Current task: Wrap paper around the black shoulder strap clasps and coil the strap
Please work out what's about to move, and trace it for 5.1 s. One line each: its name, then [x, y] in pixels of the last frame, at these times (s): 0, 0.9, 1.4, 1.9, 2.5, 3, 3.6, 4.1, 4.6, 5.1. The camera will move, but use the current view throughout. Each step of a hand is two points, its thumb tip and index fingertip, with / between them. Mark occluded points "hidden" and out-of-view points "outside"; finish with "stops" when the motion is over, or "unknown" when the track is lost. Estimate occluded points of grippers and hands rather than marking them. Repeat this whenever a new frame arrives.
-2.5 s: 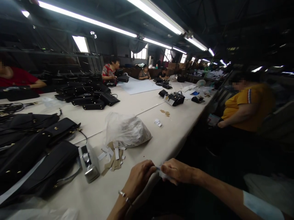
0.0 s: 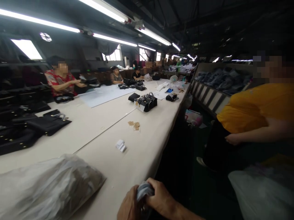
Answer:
coiled strap wrapped in white paper: [144, 193] [133, 182] [140, 155] [133, 160] [137, 165] [137, 166] [137, 165] [132, 162] [132, 162] [127, 176]
left hand: [137, 201]/[139, 192] [129, 177]/[131, 181] [133, 156]/[135, 157] [130, 162]/[132, 162] [139, 174]/[139, 167] [138, 175]/[139, 168] [138, 171]/[140, 167] [133, 167]/[135, 165] [133, 167]/[132, 163] [131, 181]/[129, 180]
right hand: [145, 200]/[143, 192] [133, 176]/[133, 172] [141, 155]/[138, 153] [136, 157]/[131, 159] [137, 160]/[135, 160] [137, 161]/[135, 164] [137, 163]/[136, 165] [131, 162]/[130, 159] [129, 160]/[129, 158] [126, 160]/[127, 161]

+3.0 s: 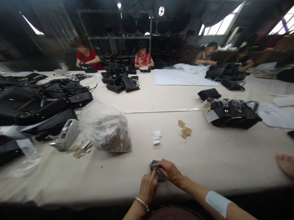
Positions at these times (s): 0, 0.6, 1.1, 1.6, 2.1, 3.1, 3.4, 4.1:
coiled strap wrapped in white paper: [157, 170] [158, 169] [156, 161] [156, 161] [144, 166] [66, 175] stops
left hand: [152, 178]/[158, 174] [155, 178]/[159, 176] [153, 166]/[156, 167] [154, 167]/[155, 162] [144, 174]/[144, 172] [58, 185]/[68, 177] stops
right hand: [161, 168]/[157, 167] [160, 168]/[157, 167] [155, 159]/[156, 155] [155, 155]/[156, 154] [152, 154]/[153, 154] [99, 141]/[102, 135] [94, 142]/[93, 136] [81, 145]/[86, 145]

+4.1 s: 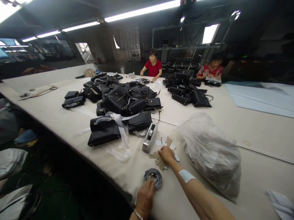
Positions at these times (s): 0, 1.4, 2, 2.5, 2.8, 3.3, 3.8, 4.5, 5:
coiled strap wrapped in white paper: [153, 178] [134, 161] [138, 159] [137, 157] [136, 157] [138, 167] [137, 177] [128, 208] [127, 199]
brown and white paper band: hidden hidden [166, 150] [152, 155] [143, 165] [135, 162] [136, 167] [131, 202] [129, 194]
left hand: [149, 187]/[154, 182] [130, 166]/[132, 167] [135, 162]/[136, 165] [131, 156]/[134, 158] [129, 156]/[134, 155] [135, 169]/[138, 168] [135, 176]/[134, 177] [120, 208]/[125, 201] [126, 195]/[129, 187]

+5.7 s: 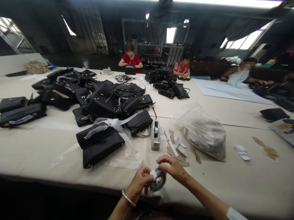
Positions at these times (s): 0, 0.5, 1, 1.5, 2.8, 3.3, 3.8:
coiled strap wrapped in white paper: [157, 179] [142, 169] [144, 160] [150, 154] hidden hidden hidden
brown and white paper band: [154, 174] [138, 167] [140, 158] [149, 156] hidden hidden hidden
long white tissue paper strip: [130, 148] [130, 148] [130, 148] [130, 148] [130, 148] [130, 148] [131, 139]
left hand: [154, 177]/[150, 175] [139, 167]/[136, 169] [140, 159]/[137, 160] [151, 156]/[147, 158] unknown
right hand: [159, 166]/[158, 164] [157, 140]/[157, 142] [157, 146]/[160, 151] [154, 156]/[156, 161] [166, 172]/[165, 167] [165, 106]/[165, 99] [171, 175]/[166, 165]

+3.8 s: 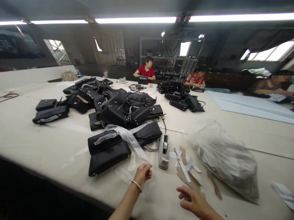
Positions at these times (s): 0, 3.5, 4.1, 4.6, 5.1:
long white tissue paper strip: [139, 151] [145, 177] [137, 176] [135, 180] [136, 189]
black shoulder strap with gold clasps: hidden hidden [197, 198] [194, 180] [190, 194]
left hand: [153, 162]/[151, 166] [145, 177]/[140, 182] [139, 177]/[136, 184] [138, 176]/[136, 181] [136, 180]/[144, 187]

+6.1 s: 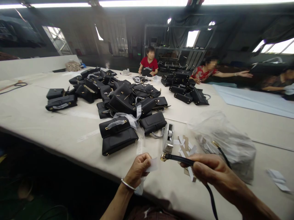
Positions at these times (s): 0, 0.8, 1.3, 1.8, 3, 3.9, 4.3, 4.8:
long white tissue paper strip: [150, 166] [152, 174] [154, 177] [164, 182] [170, 177] [172, 180] [172, 178] [173, 178]
black shoulder strap with gold clasps: [201, 173] [193, 180] [203, 186] [200, 176] [204, 187] [206, 184] [208, 187] [204, 194]
left hand: [151, 159]/[147, 165] [151, 163]/[153, 174] [154, 168]/[161, 176] [169, 177]/[170, 180] [175, 170]/[173, 172] [179, 189]/[182, 189] [176, 191]/[180, 184] [183, 194]/[178, 177]
right hand: [191, 165]/[181, 167] [185, 176]/[175, 178] [190, 183]/[187, 190] [193, 176]/[204, 186] [191, 180]/[193, 186] [194, 177]/[190, 174] [195, 175]/[192, 176] [186, 181]/[181, 175]

